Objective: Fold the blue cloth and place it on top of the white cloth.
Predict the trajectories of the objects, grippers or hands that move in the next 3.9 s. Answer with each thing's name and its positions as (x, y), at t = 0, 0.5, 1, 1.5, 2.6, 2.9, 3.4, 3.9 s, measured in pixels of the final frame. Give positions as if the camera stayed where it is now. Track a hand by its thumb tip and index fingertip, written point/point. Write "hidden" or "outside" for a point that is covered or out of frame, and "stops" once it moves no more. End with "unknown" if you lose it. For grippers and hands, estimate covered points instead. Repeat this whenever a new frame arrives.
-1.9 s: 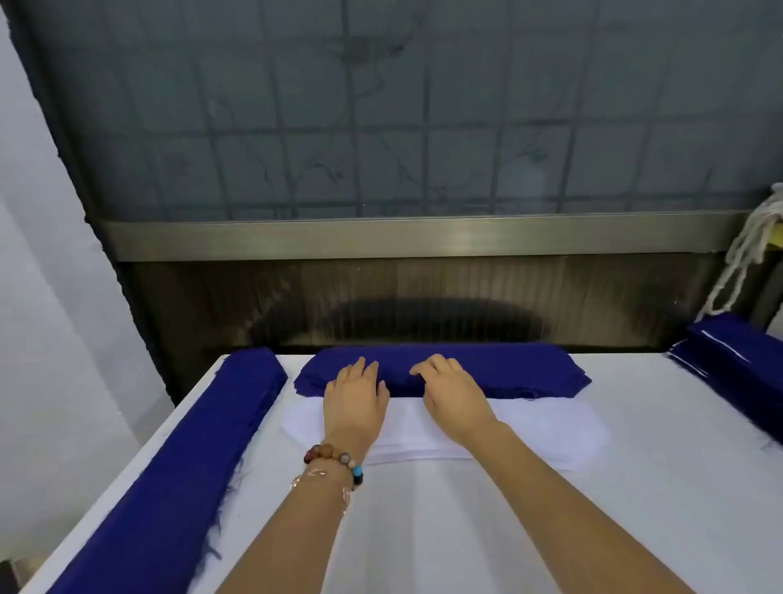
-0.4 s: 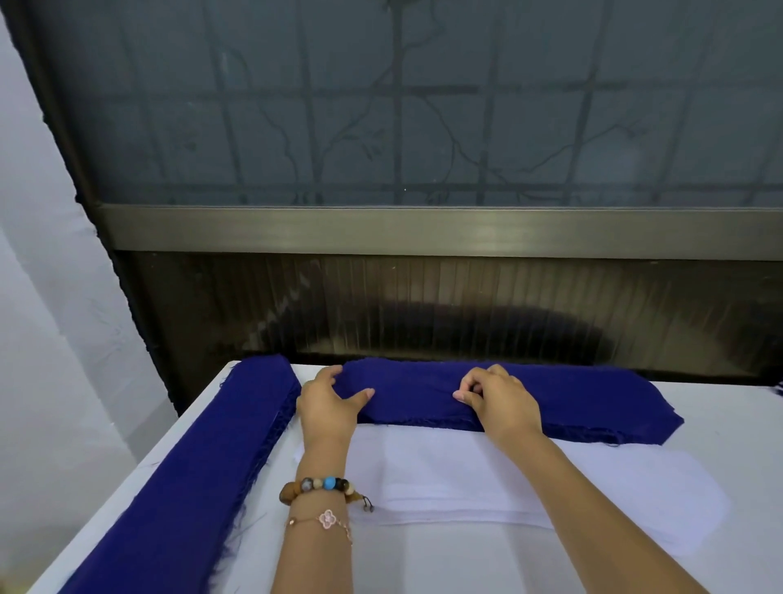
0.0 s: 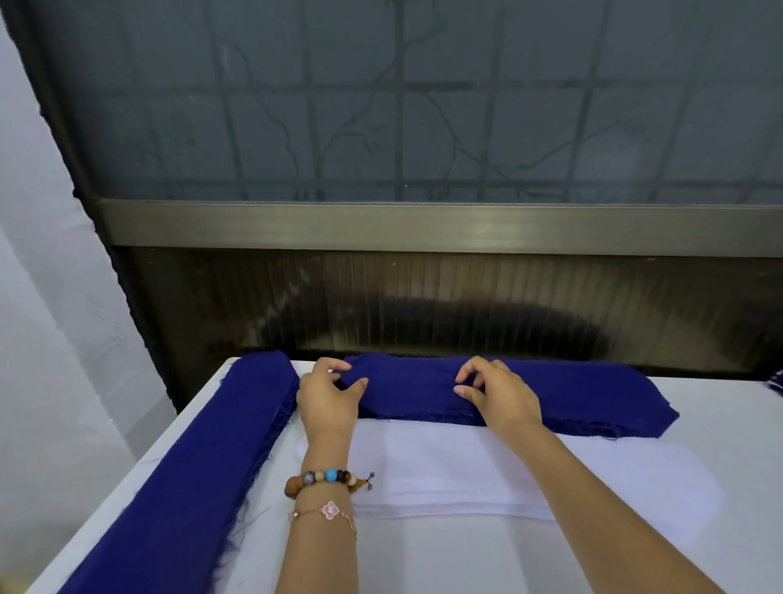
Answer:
blue cloth strip with pointed ends: (514, 383) (512, 381) (511, 382) (518, 382) (470, 385) (470, 387) (483, 388) (485, 383)
left hand: (365, 378)/(348, 366) (362, 365)/(355, 376) (350, 369)/(342, 358) (339, 357)/(338, 344) (347, 363)/(341, 371) (343, 360)/(348, 384) (345, 371)/(353, 379) (351, 357)/(341, 370)
right hand: (455, 383)/(461, 377) (455, 382)/(461, 375) (456, 381)/(462, 376) (455, 382)/(460, 376) (461, 356)/(464, 352) (470, 358)/(456, 347) (567, 371)/(576, 363) (626, 362)/(635, 367)

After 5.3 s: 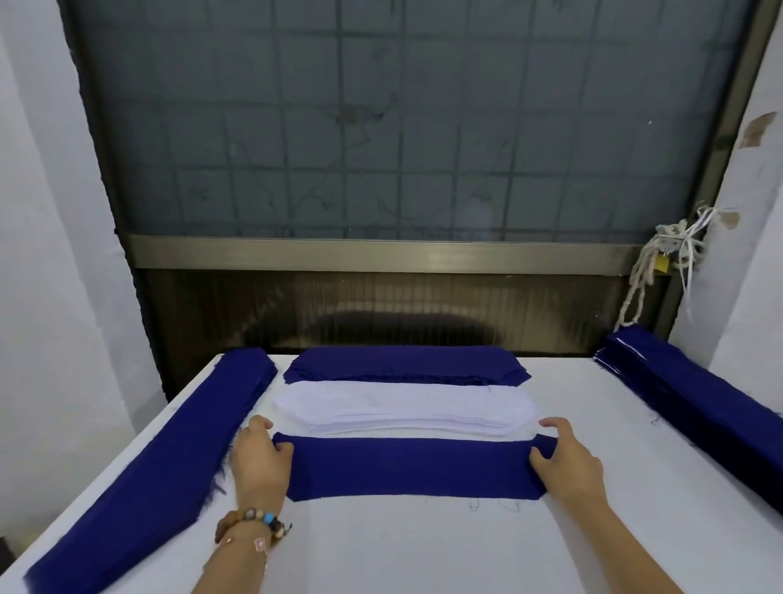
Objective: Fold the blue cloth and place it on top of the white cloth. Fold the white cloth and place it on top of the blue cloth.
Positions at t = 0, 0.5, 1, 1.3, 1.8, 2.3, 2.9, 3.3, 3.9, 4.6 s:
blue cloth strip with pointed ends: (414, 467) (414, 469) (418, 467) (418, 467) (410, 483) stops
left hand: (280, 446)/(268, 427) (264, 449)/(279, 432) (310, 435)/(293, 444) (309, 434)/(293, 439) (308, 402)/(303, 396) (330, 391)/(309, 379) (334, 405)/(337, 401) (325, 401)/(352, 388) (313, 399)/(320, 389) (328, 396)/(309, 383)
right hand: (537, 449)/(542, 427) (557, 455)/(543, 428) (547, 441)/(534, 444) (534, 446)/(531, 445) (530, 419)/(522, 410) (442, 396)/(447, 387) (445, 399)/(446, 393) (444, 396)/(451, 367) (483, 399)/(486, 391) (524, 397)/(531, 402)

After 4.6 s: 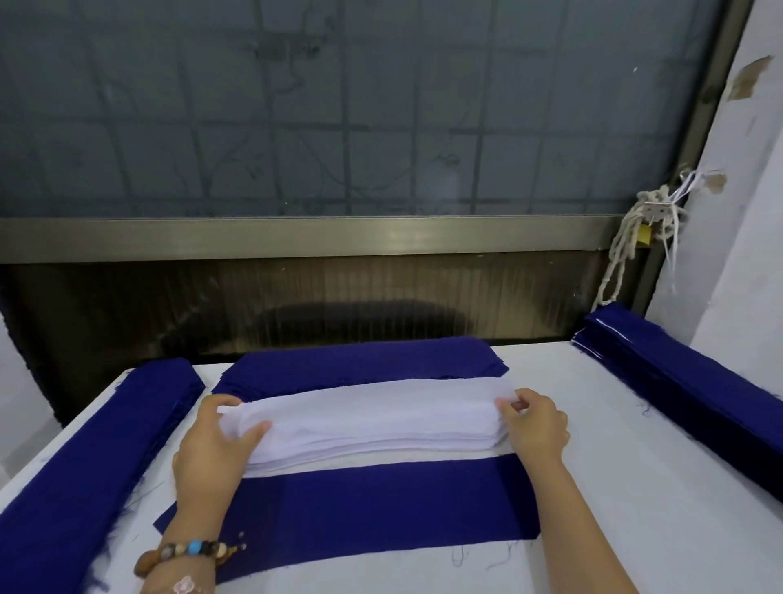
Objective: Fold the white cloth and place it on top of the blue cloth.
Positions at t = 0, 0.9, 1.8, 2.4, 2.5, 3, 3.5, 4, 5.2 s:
thin white cloth strip: (373, 410) (368, 407) (371, 500) (376, 505) (377, 505) (380, 505) (377, 504) stops
left hand: (266, 419)/(240, 406) (210, 404)/(210, 411) (205, 481)/(188, 484) (208, 496)/(199, 505) (212, 494)/(201, 483) (206, 495)/(200, 476) (200, 495)/(199, 478) (179, 498)/(204, 466) (285, 417)/(263, 397)
right hand: (505, 397)/(513, 400) (517, 384)/(514, 393) (522, 451)/(529, 456) (534, 453)/(534, 449) (533, 455)/(536, 445) (534, 453)/(536, 447) (555, 464)/(535, 445) (550, 462)/(529, 443) (421, 404)/(418, 388)

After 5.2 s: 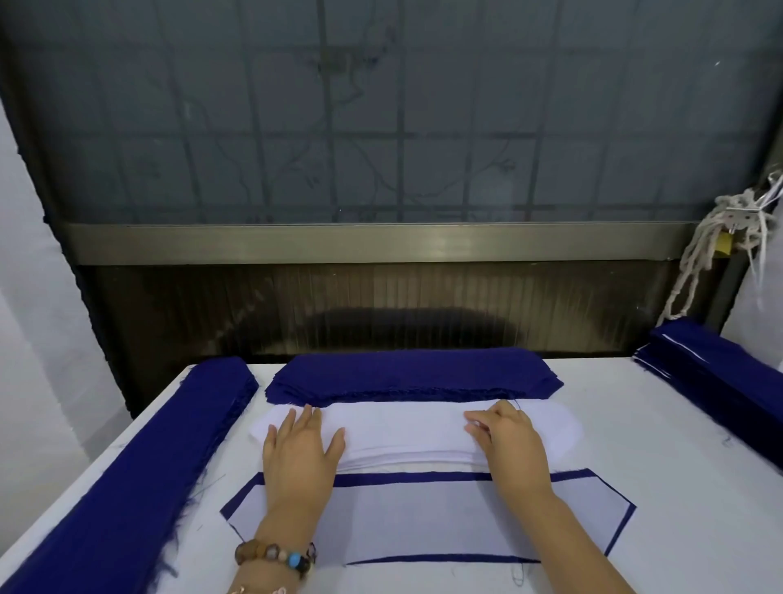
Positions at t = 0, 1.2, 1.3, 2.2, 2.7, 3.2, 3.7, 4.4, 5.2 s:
thin white cloth strip: (416, 427) (414, 428) (414, 428) (409, 423) (410, 426) (414, 428) (424, 419) (414, 415) (425, 495)
left hand: (336, 420)/(314, 399) (316, 426)/(316, 417) (316, 429)/(317, 425) (290, 423)/(286, 410) (293, 427)/(303, 419) (284, 436)/(300, 427) (289, 420)/(293, 415) (259, 406)/(262, 415) (266, 463)/(258, 474)
right hand: (472, 416)/(468, 399) (474, 415)/(468, 401) (474, 416)/(467, 402) (475, 416)/(475, 377) (478, 419)/(470, 382) (534, 421)/(537, 411) (565, 395)/(573, 395) (565, 388)/(567, 384) (604, 463)/(594, 469)

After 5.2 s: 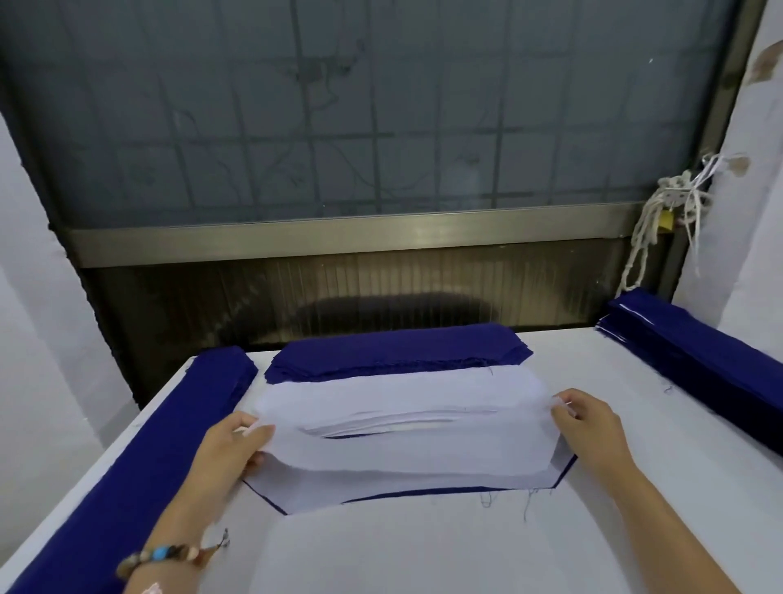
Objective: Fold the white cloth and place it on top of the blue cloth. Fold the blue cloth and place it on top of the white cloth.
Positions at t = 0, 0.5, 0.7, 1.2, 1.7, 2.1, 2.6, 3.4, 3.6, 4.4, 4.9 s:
thin white cloth strip: (410, 449) (409, 459) stops
left hand: (270, 429)/(263, 439) (266, 448)/(266, 434) (258, 449)/(267, 436) (263, 449)/(262, 433) (264, 452)/(265, 438) (253, 457)/(271, 439) (285, 451)/(285, 443) (361, 353)/(365, 351) (352, 350)/(358, 353) (354, 348)/(355, 339) (312, 353)/(286, 356)
right hand: (559, 411)/(551, 417) (545, 420)/(552, 422) (555, 423)/(550, 424) (555, 432)/(544, 423) (552, 423)/(546, 416) (558, 426)/(546, 415) (551, 423)/(548, 426) (419, 351)/(413, 341) (418, 342)/(417, 344) (420, 344)/(417, 333) (422, 342)/(420, 343)

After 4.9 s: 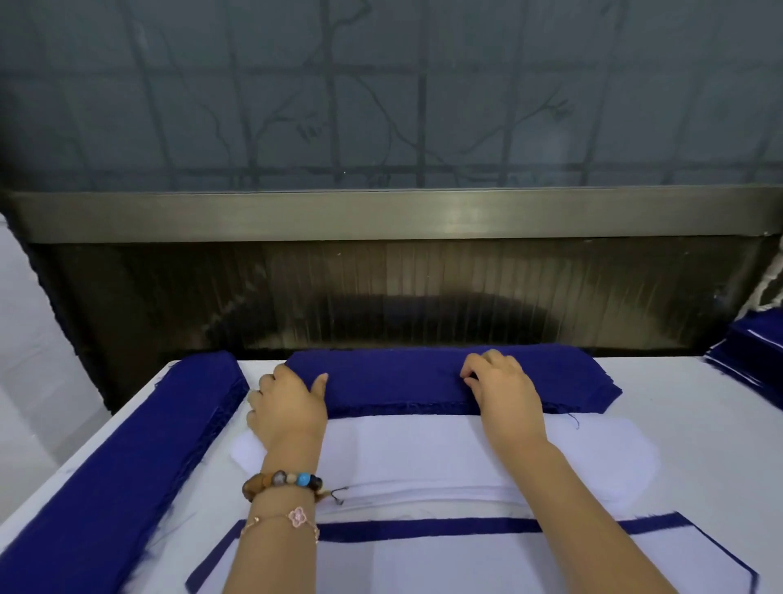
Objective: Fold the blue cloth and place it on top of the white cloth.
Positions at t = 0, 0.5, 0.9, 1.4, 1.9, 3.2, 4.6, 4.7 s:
blue cloth strip with pointed ends: (434, 377) (438, 377) (440, 377) (436, 375) (431, 369) (449, 365) (468, 532) (469, 534)
left hand: (320, 373)/(286, 374) (306, 374)/(286, 362) (300, 363)/(289, 347) (273, 352)/(271, 359) (271, 353)/(274, 344) (270, 339)/(262, 341) (259, 508)/(253, 503) (249, 500)/(243, 507)
right hand: (471, 369)/(467, 369) (450, 379)/(453, 367) (451, 383)/(455, 370) (452, 383)/(455, 369) (453, 383)/(474, 322) (638, 359)/(641, 371) (680, 510)/(682, 520) (690, 505)/(697, 526)

